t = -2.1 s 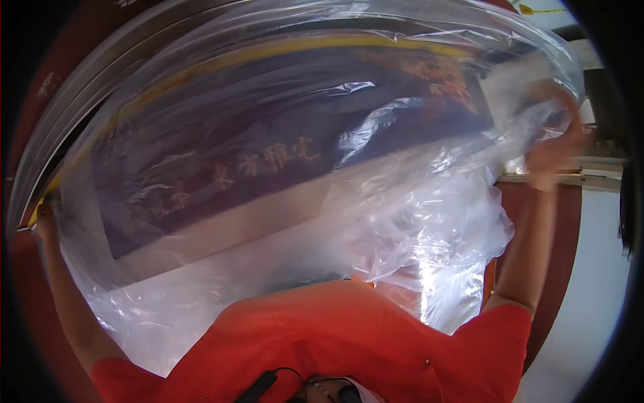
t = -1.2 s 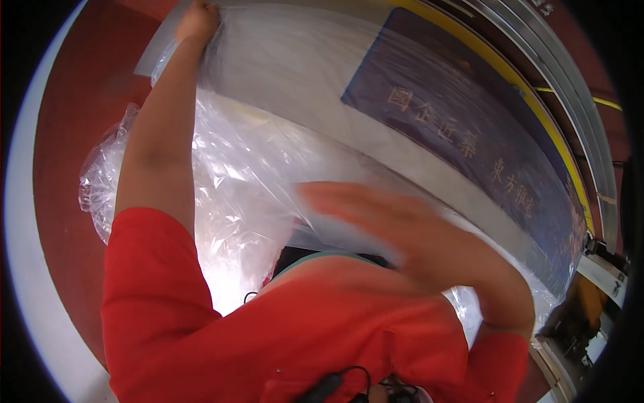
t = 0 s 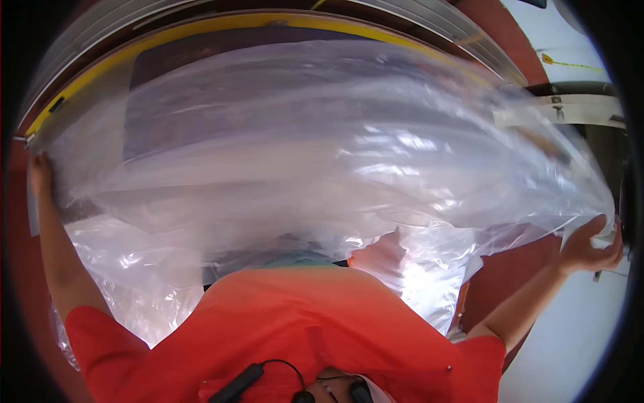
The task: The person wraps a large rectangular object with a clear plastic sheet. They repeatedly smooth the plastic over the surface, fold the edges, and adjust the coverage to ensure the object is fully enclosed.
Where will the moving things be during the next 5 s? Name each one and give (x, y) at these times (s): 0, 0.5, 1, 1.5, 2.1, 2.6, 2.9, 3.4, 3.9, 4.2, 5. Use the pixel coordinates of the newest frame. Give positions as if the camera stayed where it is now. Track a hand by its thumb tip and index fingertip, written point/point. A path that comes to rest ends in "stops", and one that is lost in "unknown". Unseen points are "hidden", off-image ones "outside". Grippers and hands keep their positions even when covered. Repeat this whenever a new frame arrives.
clear plastic sheet: (322, 171) (303, 183) (306, 194) (286, 166) (274, 130) (276, 137) (271, 145) (330, 166) (287, 215) (352, 151) (187, 208)
left hand: (42, 151)/(40, 154) (38, 161)/(35, 165) (25, 201)/(26, 195) (20, 175)/(19, 179) (37, 126)/(35, 130) (32, 125)/(38, 124) (22, 163)/(19, 172) (402, 49)/(387, 53) (30, 251)/(28, 249) (23, 172)/(18, 173) (46, 140)/(42, 144)
right hand: (539, 215)/(548, 201) (451, 120)/(459, 104) (447, 108)/(449, 105) (460, 99)/(457, 107) (456, 61)/(455, 70) (454, 58)/(447, 64) (417, 59)/(413, 64) (400, 56)/(398, 55) (378, 162)/(373, 152) (575, 162)/(580, 150) (400, 61)/(401, 43)

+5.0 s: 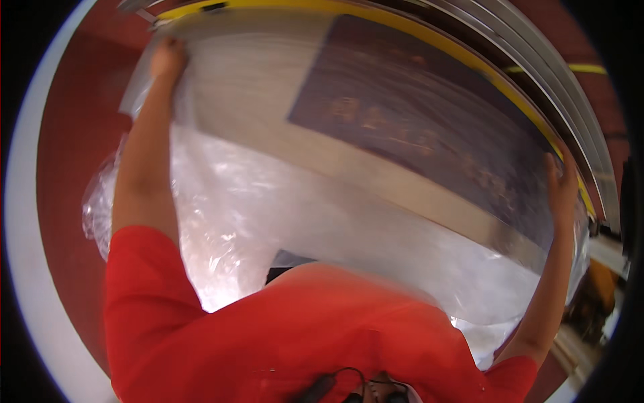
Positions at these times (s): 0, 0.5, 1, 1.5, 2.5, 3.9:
clear plastic sheet: (322, 186) (303, 180) (397, 213) (392, 209) (407, 165) (428, 225)
left hand: (181, 39)/(173, 40) (181, 44)/(174, 45) (169, 44)/(165, 45) (166, 51)/(162, 54) (185, 10)/(176, 21) (265, 14)/(259, 15)
right hand: (551, 161)/(557, 145) (255, 200)/(251, 222) (578, 264)/(571, 261) (533, 186)/(553, 181) (573, 158)/(572, 169) (444, 194)/(474, 152)

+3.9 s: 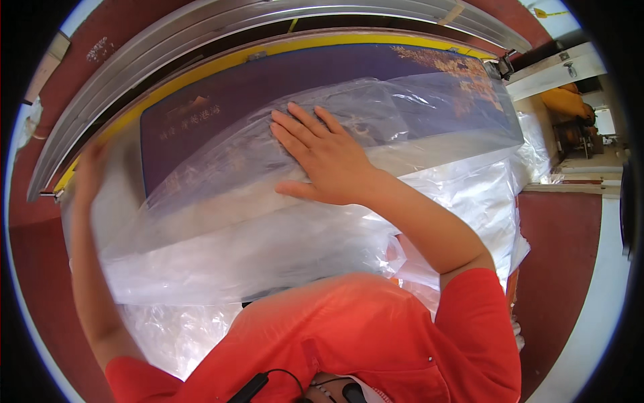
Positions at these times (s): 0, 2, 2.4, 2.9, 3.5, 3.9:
clear plastic sheet: (292, 217) (357, 164) (298, 194) (208, 249) (200, 267) (214, 251)
left hand: (105, 146)/(105, 148) (69, 194)/(64, 190) (70, 228)/(64, 227) (75, 206)/(73, 206) stops
right hand: (285, 182)/(283, 127) (546, 96)/(566, 72) (476, 98)/(475, 81) (405, 56)/(410, 36) (154, 312)/(143, 276) (508, 194)/(482, 164)

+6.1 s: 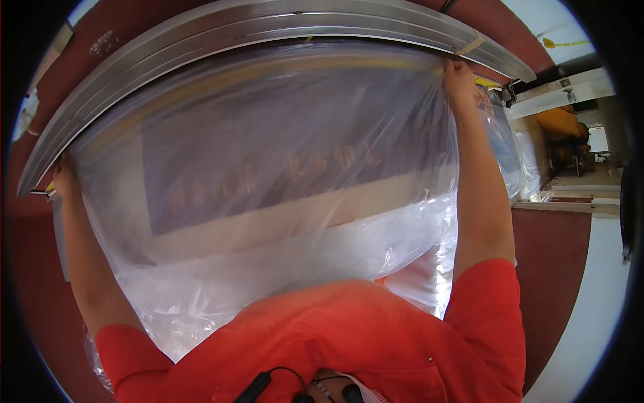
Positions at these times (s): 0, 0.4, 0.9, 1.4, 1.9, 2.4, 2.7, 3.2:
clear plastic sheet: (282, 186) (271, 187) (277, 187) (300, 208) (309, 215) (260, 234) (257, 249) (252, 215)
left hand: (64, 159)/(68, 161) (63, 165)/(72, 165) (65, 155)/(69, 158) (138, 101)/(141, 93) (117, 186)/(114, 197) (91, 223)/(90, 234) (87, 278)/(85, 282) (78, 156)/(84, 159)
right hand: (444, 62)/(447, 70) (443, 61)/(446, 71) (435, 62)/(433, 70) (356, 95)/(356, 97) (375, 157)/(391, 119) (331, 124)/(349, 84) (366, 73)/(381, 70) (398, 64)/(406, 72)

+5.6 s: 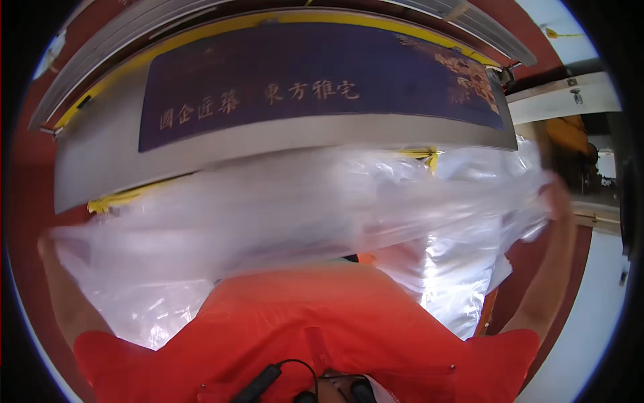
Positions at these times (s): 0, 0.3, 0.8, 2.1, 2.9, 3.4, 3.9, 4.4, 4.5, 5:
clear plastic sheet: (297, 222) (319, 168) (353, 113) (407, 180) (398, 161) (251, 160) (207, 188) (204, 191) (201, 192) (196, 196)
left hand: (46, 204)/(49, 201) (77, 122)/(76, 123) (74, 141)/(72, 134) (257, 140)/(305, 75) outside (62, 161)/(66, 148) (143, 145)/(130, 121) (111, 135)/(91, 129) (111, 142)/(91, 136) (93, 142)/(84, 148)
right hand: (551, 195)/(547, 186) (494, 135)/(511, 113) (519, 132)/(512, 141) (397, 223)/(395, 221) (573, 197)/(589, 189) (398, 77)/(410, 55) (454, 109)/(462, 90) (445, 81)/(452, 67) stops

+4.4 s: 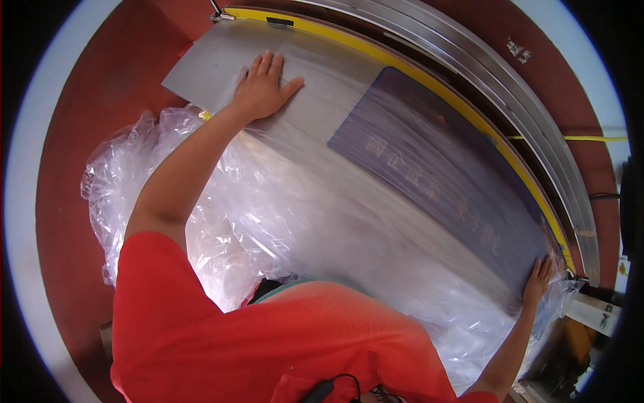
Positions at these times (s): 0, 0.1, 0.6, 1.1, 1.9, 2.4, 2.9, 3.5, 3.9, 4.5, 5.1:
clear plastic sheet: (337, 212) (336, 211) (333, 214) (334, 218) (387, 248) (415, 246) (389, 245) (392, 229) (415, 206) (407, 210) (413, 226)
left hand: (295, 83)/(277, 55) (289, 89)/(271, 61) (269, 68)/(254, 62) (268, 59)/(255, 55) (211, 58)/(205, 49) (198, 56)/(195, 51) (188, 56)/(188, 54) (184, 42)/(189, 40) (281, 10)/(261, 17) (264, 14)/(268, 19) (279, 28)/(284, 23)
right hand: (538, 265)/(549, 257) (536, 270)/(548, 263) (535, 270)/(547, 262) (535, 266)/(547, 258) (509, 265)/(529, 257) (544, 289)/(554, 292) (497, 241)/(515, 226) (535, 231)/(529, 235) (552, 212)/(549, 223) (558, 222)/(551, 224) (517, 193)/(512, 193)

